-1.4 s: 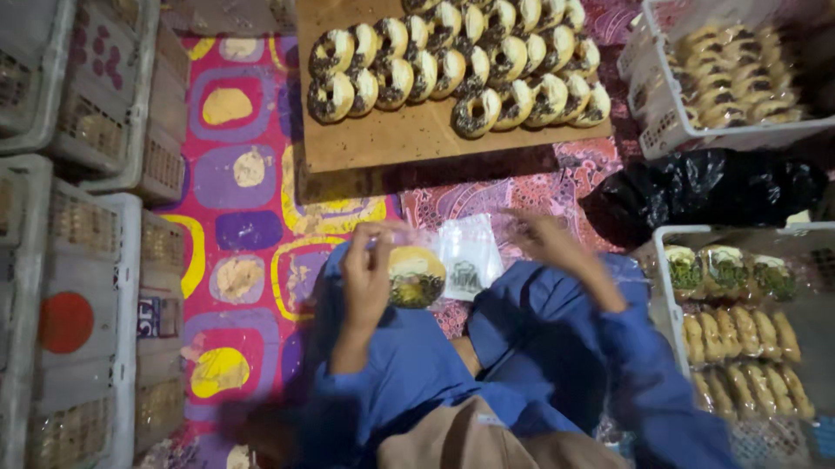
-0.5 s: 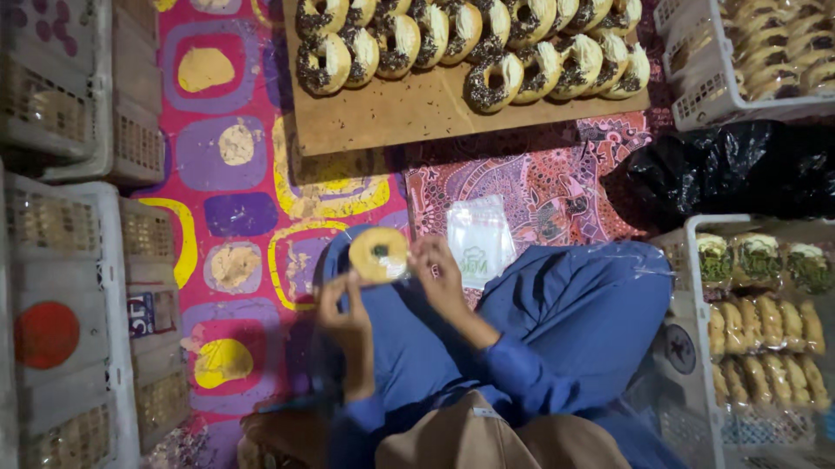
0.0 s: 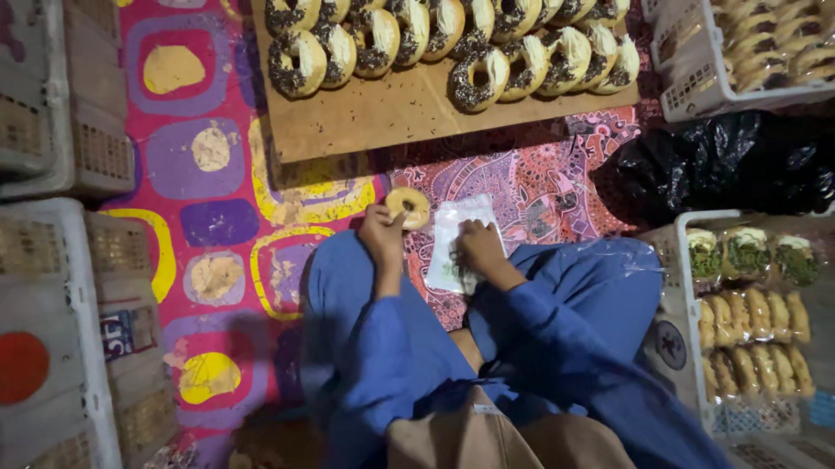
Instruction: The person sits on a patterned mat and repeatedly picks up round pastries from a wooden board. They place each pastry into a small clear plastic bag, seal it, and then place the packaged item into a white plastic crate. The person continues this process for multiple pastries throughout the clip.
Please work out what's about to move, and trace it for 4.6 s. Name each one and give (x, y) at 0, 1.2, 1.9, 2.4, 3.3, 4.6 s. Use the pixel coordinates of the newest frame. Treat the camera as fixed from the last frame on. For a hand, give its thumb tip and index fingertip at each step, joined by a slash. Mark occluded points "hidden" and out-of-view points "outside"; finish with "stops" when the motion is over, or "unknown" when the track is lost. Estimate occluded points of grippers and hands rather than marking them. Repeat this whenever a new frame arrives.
donut in clear bag: (407, 207) (427, 205) (427, 205) (427, 205) (427, 205) hidden
chocolate and cream donut: (479, 78) (503, 71) (453, 240) (483, 248) (480, 339) (420, 208)
clear bag with green logo: (459, 248) (365, 221) (456, 249) (488, 259) (490, 366) (421, 210)
left hand: (406, 214)/(388, 213) (329, 211)/(351, 199) (414, 234)/(419, 197) (487, 255)/(493, 238) (479, 340)/(485, 338) (443, 226)/(418, 194)
right hand: (462, 256)/(464, 233) (502, 105)/(504, 17) (458, 292)/(513, 221) (526, 273)/(561, 239) (531, 270)/(534, 260) (468, 260)/(474, 257)

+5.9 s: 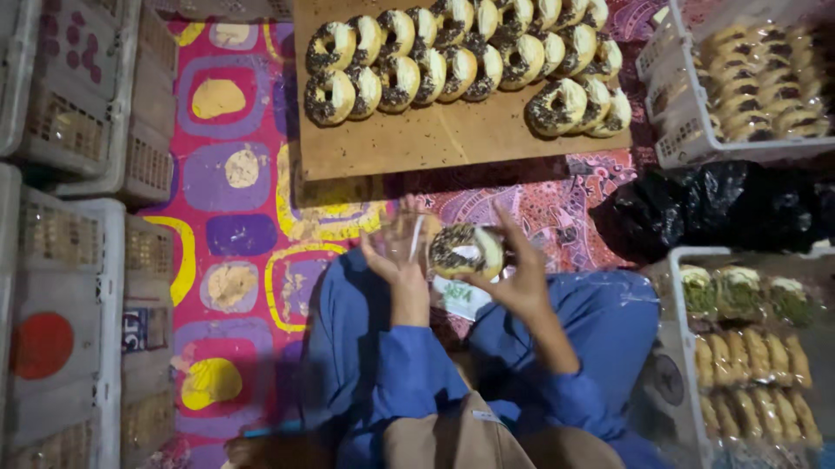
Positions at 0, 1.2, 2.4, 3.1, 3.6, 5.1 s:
chocolate and cream donut: (466, 253) (497, 336) (405, 304) (413, 248) (417, 234) (417, 234)
chocolate and cream donut: (556, 108) (556, 108) (556, 108) (556, 108) (556, 108) (461, 266)
clear bag with green logo: (402, 240) (492, 324) (404, 299) (413, 250) (417, 235) (417, 235)
clear bag with green logo: hidden hidden hidden (460, 287) (466, 273) (460, 267)
left hand: (360, 232)/(394, 202) (493, 298)/(491, 278) (371, 272)/(367, 276) (395, 250)/(385, 251) (461, 272)/(454, 248) (415, 253)/(444, 227)
right hand: (458, 278)/(497, 201) (513, 316)/(501, 268) (423, 264)/(432, 272) (453, 276)/(459, 266) (471, 287)/(475, 290) (458, 299)/(512, 242)

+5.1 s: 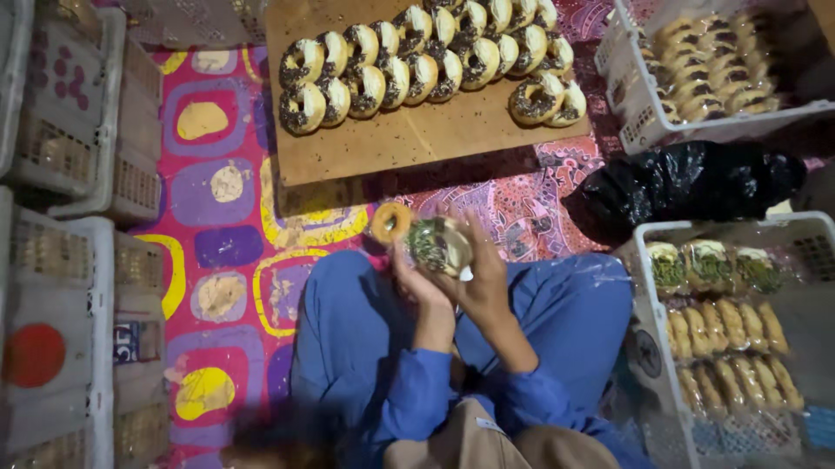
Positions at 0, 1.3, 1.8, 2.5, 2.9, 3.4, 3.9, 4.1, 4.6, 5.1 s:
donut in clear bag: hidden hidden hidden hidden hidden (406, 244) (594, 366) (646, 391) (708, 431) (703, 433)
chocolate and cream donut: hidden hidden hidden hidden hidden (407, 236) (594, 385) (646, 410) (710, 449) (712, 453)
chocolate and cream donut: (391, 223) (391, 223) (391, 223) (391, 223) (399, 226) (408, 230) (580, 400) (626, 423) (707, 464) outside
chocolate and cream donut: (437, 245) (481, 287) (411, 309) (366, 283) (395, 227) (410, 218) (578, 417) (624, 441) outside outside
clear bag with green logo: hidden hidden hidden hidden hidden (407, 236) (594, 385) (646, 410) (710, 449) (712, 453)
clear bag with green logo: (391, 224) (391, 224) (391, 224) (391, 224) (399, 227) (408, 230) (579, 400) (626, 423) (707, 463) outside
clear bag with green logo: (434, 245) (479, 290) (411, 305) (367, 285) (397, 230) (409, 218) (576, 417) (622, 441) outside outside
left hand: (393, 237)/(420, 211) (464, 303)/(464, 293) (383, 276)/(380, 276) (345, 297)/(338, 300) (386, 228)/(365, 208) (396, 213)/(396, 205) (568, 442)/(586, 338) (615, 462)/(631, 352) (537, 314)/(539, 288) (484, 282)/(484, 269)
right hand: (433, 274)/(475, 211) (467, 310)/(471, 300) (452, 303)/(442, 261) (431, 283)/(425, 287) (420, 238)/(439, 232) (405, 232)/(442, 209) (551, 421)/(612, 373) (588, 438)/(638, 400) outside/(730, 458) (718, 464)/(734, 458)

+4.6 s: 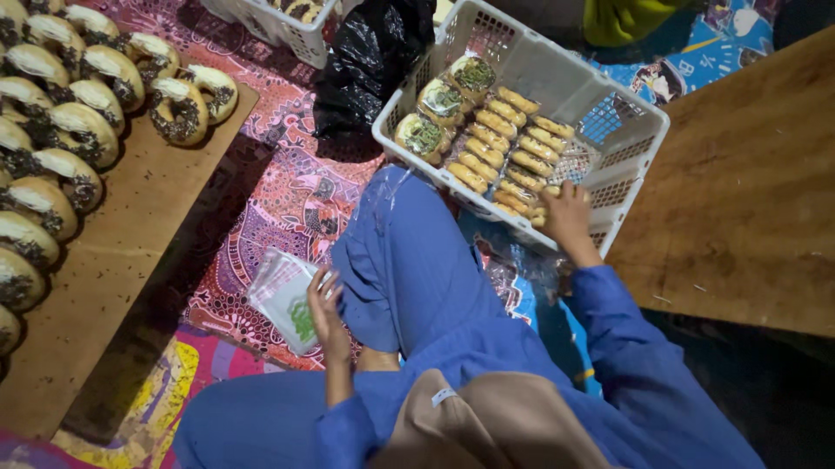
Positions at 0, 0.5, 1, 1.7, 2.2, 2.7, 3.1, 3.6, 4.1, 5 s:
chocolate and cream donut: (544, 223) (548, 226) (538, 196) stops
chocolate and cream donut: (179, 112) (179, 112) (179, 112) (179, 112) (179, 112) (198, 228) (237, 320) (213, 334) (255, 304) (202, 393)
clear bag with green logo: (544, 223) (548, 226) (538, 196) stops
clear bag with green logo: (290, 302) (290, 302) (281, 314) (278, 310) (167, 374) (179, 374) (175, 366) (172, 380) (215, 346) (155, 452)
left hand: (325, 298)/(319, 268) (281, 317)/(275, 304) (233, 379)/(234, 369) (267, 298)/(276, 291) (126, 414)/(130, 397) (143, 426)/(142, 393) (150, 413)/(117, 360) (162, 398)/(126, 354) (222, 382)/(219, 366) outside
right hand: (540, 225)/(542, 195) (537, 211)/(540, 196) (284, 316)/(276, 303) (301, 308)/(288, 316) (222, 267)/(179, 254) (154, 268)/(78, 200) (194, 397)/(135, 325) (222, 385)/(160, 315) (228, 360)/(158, 356) (256, 288)/(241, 289)

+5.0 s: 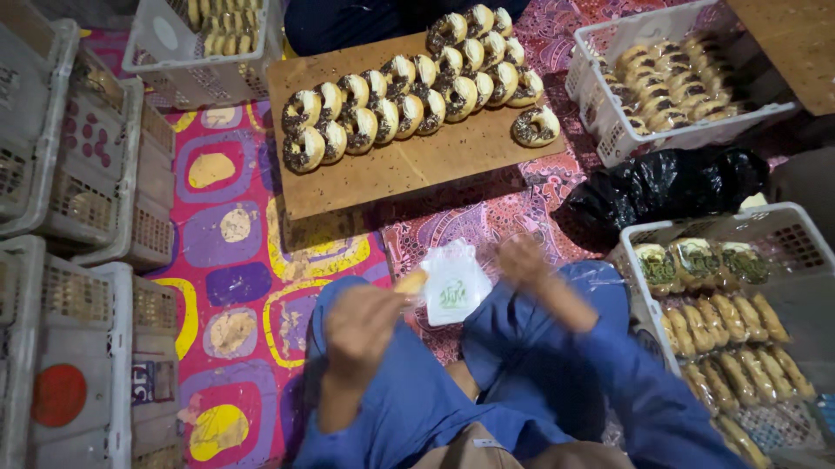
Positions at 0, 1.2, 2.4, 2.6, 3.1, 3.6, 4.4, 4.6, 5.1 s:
chocolate and cream donut: (410, 284) (397, 273) stops
chocolate and cream donut: (535, 126) (535, 126) (533, 134) (529, 140) (467, 261) (444, 285) (466, 300) (474, 327) (489, 302)
clear bag with green logo: (410, 287) (397, 274) stops
clear bag with green logo: (453, 285) (443, 302) (369, 273) (368, 288) (417, 255) (431, 280) (470, 303) (476, 322) (491, 303)
left hand: (398, 304)/(396, 294) (382, 272)/(374, 268) (338, 268)/(353, 264) (329, 284)/(351, 273) (384, 253)/(397, 232) (405, 283)/(399, 237) (440, 302)/(444, 283) (431, 300)/(439, 288) (487, 319)/(480, 312)
right hand: (481, 265)/(476, 256) (444, 289)/(443, 277) (528, 162)/(557, 108) (530, 159)/(544, 113) (470, 283)/(515, 224) (458, 312)/(503, 248) (490, 312)/(515, 277) (490, 347)/(468, 307) (495, 327)/(494, 309)

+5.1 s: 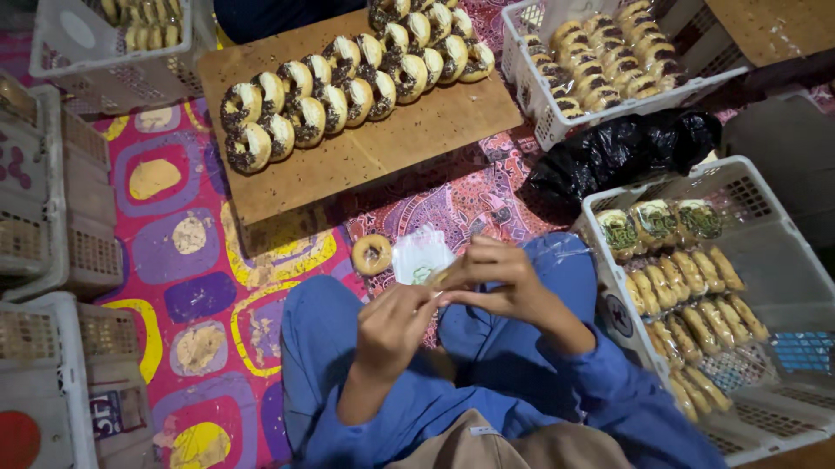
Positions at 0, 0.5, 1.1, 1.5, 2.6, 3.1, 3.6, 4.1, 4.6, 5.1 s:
chocolate and cream donut: (441, 278) (329, 319) (356, 368) (350, 346) (371, 253) stops
chocolate and cream donut: (248, 147) (248, 147) (248, 147) (248, 147) (248, 147) (252, 180) (397, 277) (404, 281) (382, 283) (422, 275)
clear bag with green logo: (438, 280) (326, 321) (352, 364) (350, 347) (371, 254) stops
clear bag with green logo: (421, 261) (421, 261) (421, 261) (421, 261) (324, 286) (268, 329) (358, 270) (368, 276) (376, 283) (423, 277)
left hand: (439, 296)/(430, 290) (315, 312)/(310, 309) (310, 348)/(311, 350) (329, 355)/(330, 362) (291, 276)/(300, 271) (232, 349)/(252, 317) (324, 282)/(342, 243) (348, 284)/(341, 245) (357, 295)/(364, 242) (403, 285)/(393, 265)
right hand: (449, 302)/(445, 285) (469, 253)/(451, 218) (347, 328)/(357, 331) (390, 320)/(393, 323) (357, 297)/(341, 272) (264, 209)/(249, 140) (408, 304)/(419, 238) (414, 314)/(442, 232) (405, 323)/(412, 235) (440, 281)/(462, 231)

